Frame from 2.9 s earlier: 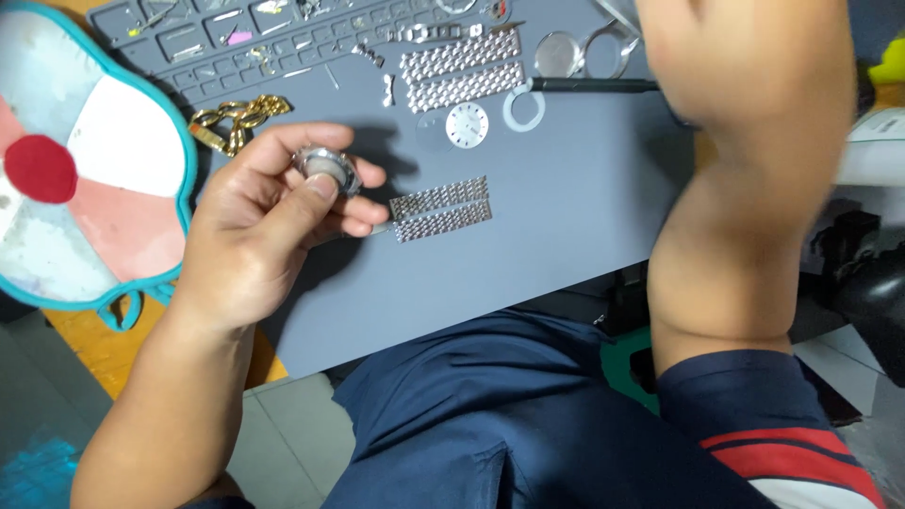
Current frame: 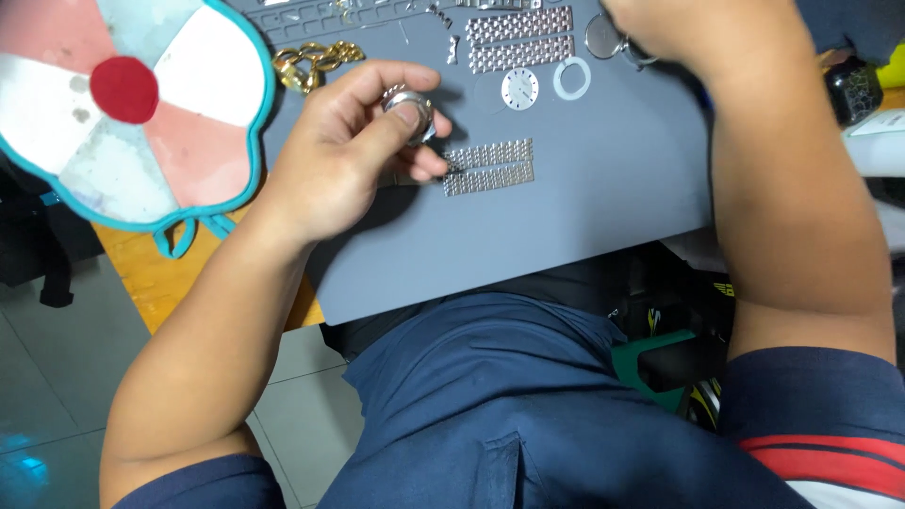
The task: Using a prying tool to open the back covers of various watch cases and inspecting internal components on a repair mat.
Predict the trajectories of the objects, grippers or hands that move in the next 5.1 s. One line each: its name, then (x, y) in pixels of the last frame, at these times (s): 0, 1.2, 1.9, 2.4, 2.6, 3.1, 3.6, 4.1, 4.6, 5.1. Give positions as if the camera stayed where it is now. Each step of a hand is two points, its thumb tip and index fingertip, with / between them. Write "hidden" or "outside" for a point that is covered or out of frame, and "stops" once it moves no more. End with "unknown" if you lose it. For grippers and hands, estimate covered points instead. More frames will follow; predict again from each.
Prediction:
silver watch case: (409, 116) hidden (374, 108) (426, 29) (412, 35) (391, 30) (400, 27) (426, 32) (416, 34) (418, 37)
black-handled prying tool: hidden (727, 256) (586, 107) outside outside (535, 16) (509, 9) (519, 18) (508, 35) (510, 35)
left hand: (414, 109)/(433, 86) (402, 114)/(376, 127) (376, 110)/(385, 99) (430, 29)/(447, 10) (418, 34)/(435, 16) (394, 22)/(422, 15) (408, 27)/(428, 11) (429, 30)/(454, 18) (424, 30)/(448, 23) (428, 35)/(447, 26)

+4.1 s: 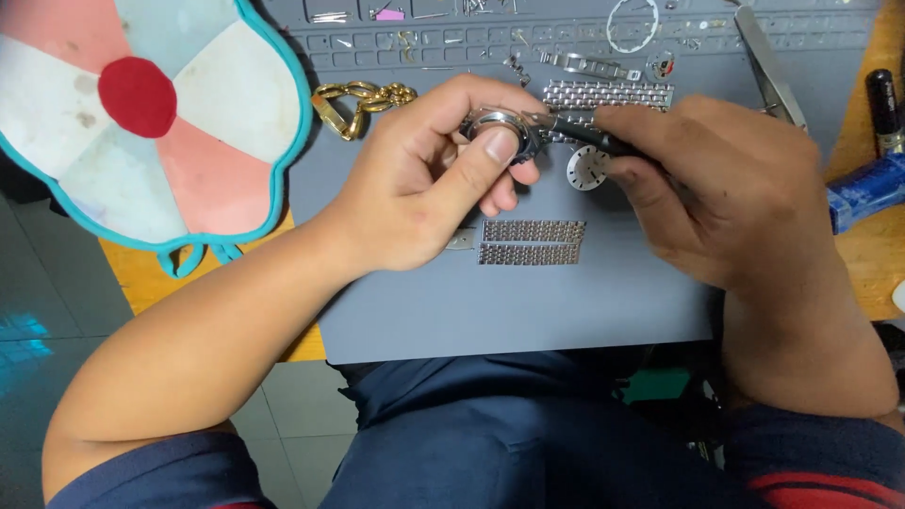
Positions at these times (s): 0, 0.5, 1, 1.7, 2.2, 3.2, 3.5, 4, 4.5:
silver watch case: (499, 133) (486, 132) (488, 135) (491, 144) (488, 142) (489, 145) (486, 143) (480, 137) (484, 146)
black-handled prying tool: (622, 147) (604, 156) (605, 156) (606, 167) (605, 164) (606, 168) (599, 167) (626, 160) (596, 178)
left hand: (505, 140)/(538, 116) (498, 140)/(529, 121) (501, 142)/(527, 122) (506, 151)/(527, 136) (504, 150)/(529, 134) (505, 154)/(528, 147) (504, 148)/(522, 133) (494, 147)/(521, 123) (498, 161)/(528, 136)
right hand: (616, 163)/(604, 122) (607, 167)/(595, 131) (612, 167)/(600, 131) (613, 175)/(605, 142) (603, 173)/(602, 140) (605, 180)/(602, 139) (597, 181)/(596, 139) (620, 175)/(624, 126) (602, 189)/(595, 152)

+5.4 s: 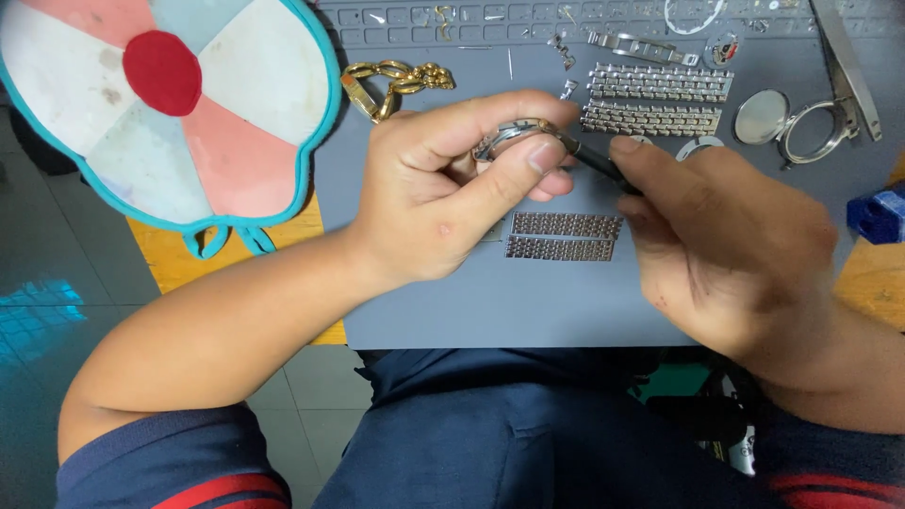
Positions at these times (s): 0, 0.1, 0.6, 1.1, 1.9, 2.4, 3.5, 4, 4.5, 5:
silver watch case: (518, 140) (515, 140) (513, 136) (516, 141) (517, 144) (521, 145) (519, 152) (546, 198) (514, 174) (507, 229)
black-handled prying tool: (625, 181) (623, 185) (611, 185) (619, 181) (627, 188) (634, 190) (698, 171) (647, 181) outside (766, 54)
left hand: (546, 157)/(565, 116) (544, 157)/(564, 114) (541, 152)/(556, 108) (551, 151)/(559, 101) (554, 151)/(561, 101) (557, 154)/(567, 103) (564, 157)/(567, 144) (576, 205)/(583, 200) (549, 192)/(553, 162) (520, 251)/(565, 215)
right hand: (638, 191)/(630, 155) (632, 190)/(625, 155) (619, 191)/(614, 163) (642, 184)/(627, 163) (637, 190)/(633, 161) (643, 182)/(642, 160) (662, 194)/(691, 114) (608, 198)/(616, 178) outside/(735, 21) unknown

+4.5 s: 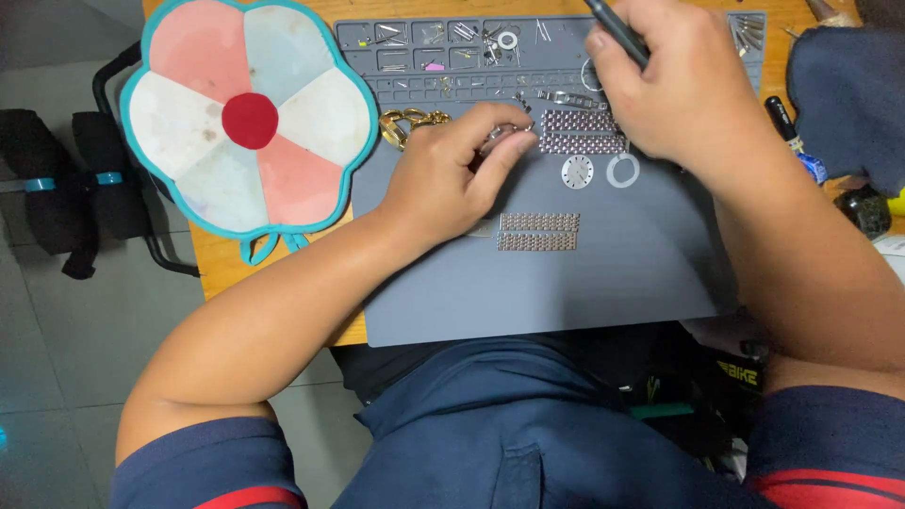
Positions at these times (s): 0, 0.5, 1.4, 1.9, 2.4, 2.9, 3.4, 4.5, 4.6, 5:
silver watch case: (503, 136) (506, 147) (501, 130) (506, 136) (511, 119) (514, 117) (513, 121) stops
black-handled prying tool: (619, 31) (631, 67) (653, 136) (631, 156) (647, 182) (650, 173) (642, 179) (640, 169) (639, 171) (634, 163)
left hand: (527, 142)/(526, 128) (516, 157)/(538, 137) (499, 115)/(529, 133) (490, 118)/(537, 109) (506, 120)/(526, 104) (513, 124)/(527, 104) (500, 108)/(524, 107) (511, 118)/(513, 102) (510, 118)/(512, 101) (514, 122)/(527, 102)

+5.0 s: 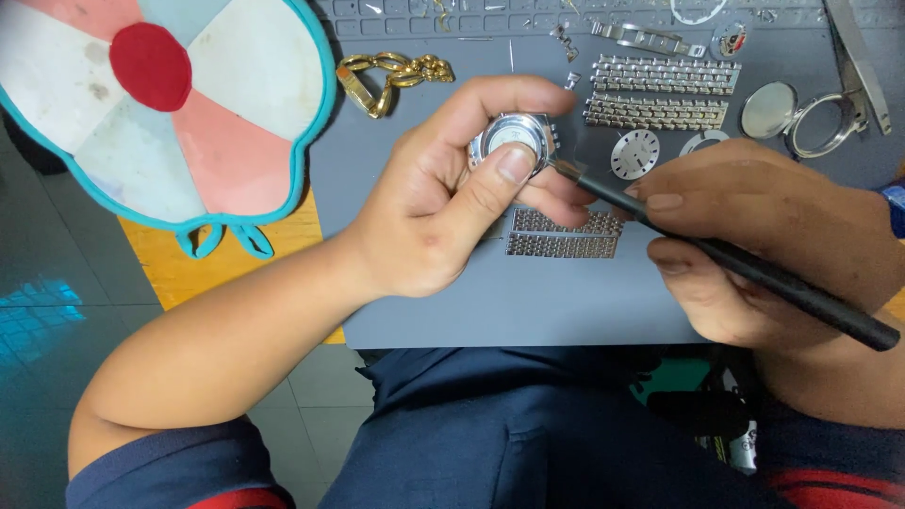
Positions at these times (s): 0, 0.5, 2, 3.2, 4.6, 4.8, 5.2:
silver watch case: (512, 146) (508, 156) (484, 125) (475, 137) (483, 136) (484, 139) (490, 144)
black-handled prying tool: (721, 252) (718, 252) (655, 209) (648, 223) (647, 229) (644, 228) (634, 225)
left hand: (522, 159)/(553, 104) (516, 162)/(554, 125) (477, 109)/(518, 98) (450, 95)/(524, 105) (478, 116)/(523, 110) (482, 117)/(523, 118) (484, 127)/(521, 129)
right hand: (652, 245)/(647, 202) (649, 249)/(645, 213) (660, 226)/(653, 194) (645, 238)/(646, 205) (649, 252)/(641, 218) (645, 249)/(642, 254) (631, 239)/(640, 208)

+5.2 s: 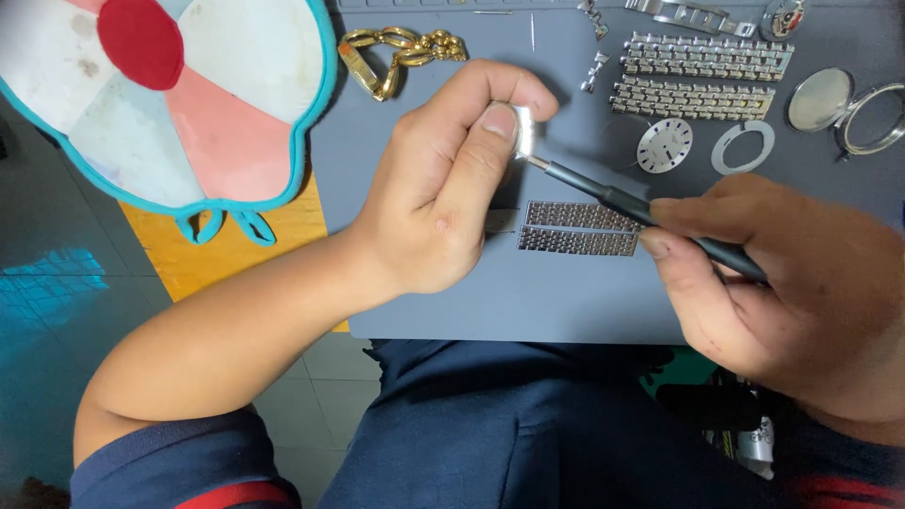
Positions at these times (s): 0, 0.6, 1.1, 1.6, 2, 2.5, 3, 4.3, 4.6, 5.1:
silver watch case: (508, 133) (506, 131) (502, 93) (499, 97) (498, 102) (500, 110) (500, 113) (500, 115) (502, 101) (496, 131)
black-handled prying tool: (665, 223) (681, 224) (688, 215) (704, 209) (707, 213) (706, 213) (693, 209) (684, 210) (709, 214) (696, 228)
left hand: (502, 114)/(545, 115) (514, 112)/(553, 88) (512, 81)/(546, 47) (487, 59)/(538, 43) (490, 72)/(537, 52) (500, 90)/(542, 70) (492, 94)/(534, 71) (502, 95)/(531, 74) (504, 78)/(543, 65) (493, 80)/(562, 72)
right hand: (660, 239)/(672, 205) (671, 247)/(671, 211) (689, 234)/(700, 198) (718, 240)/(723, 199) (729, 243)/(730, 201) (723, 237)/(724, 199) (703, 231)/(706, 196) (691, 228)/(696, 198) (716, 235)/(730, 200) (714, 255)/(716, 214)

